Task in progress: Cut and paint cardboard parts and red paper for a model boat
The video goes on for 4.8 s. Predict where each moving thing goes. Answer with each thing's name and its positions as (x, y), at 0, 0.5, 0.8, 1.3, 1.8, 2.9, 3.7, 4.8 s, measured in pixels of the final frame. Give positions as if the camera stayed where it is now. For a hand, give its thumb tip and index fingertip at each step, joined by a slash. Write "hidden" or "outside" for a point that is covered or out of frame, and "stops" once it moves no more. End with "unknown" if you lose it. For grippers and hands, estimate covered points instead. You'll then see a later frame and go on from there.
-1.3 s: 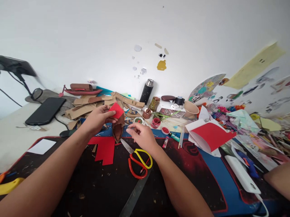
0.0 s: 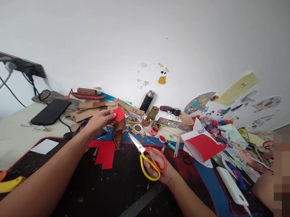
small red corrugated paper piece: (119, 114) (115, 113) (116, 115) (118, 115) (122, 117) stops
scissors with orange and yellow handles: (148, 157) (137, 132) (139, 136) (131, 143) stops
left hand: (121, 116)/(115, 116) (116, 111)/(112, 113) (117, 111)/(113, 115) (119, 111)/(114, 114) (122, 112)/(117, 115) (123, 114)/(118, 119) stops
right hand: (148, 150)/(145, 165) (148, 121)/(130, 130) (153, 127)/(129, 132) (122, 141)/(119, 143) (119, 144)/(118, 145) (120, 142)/(121, 147) (119, 144)/(121, 147) (118, 145)/(121, 146)

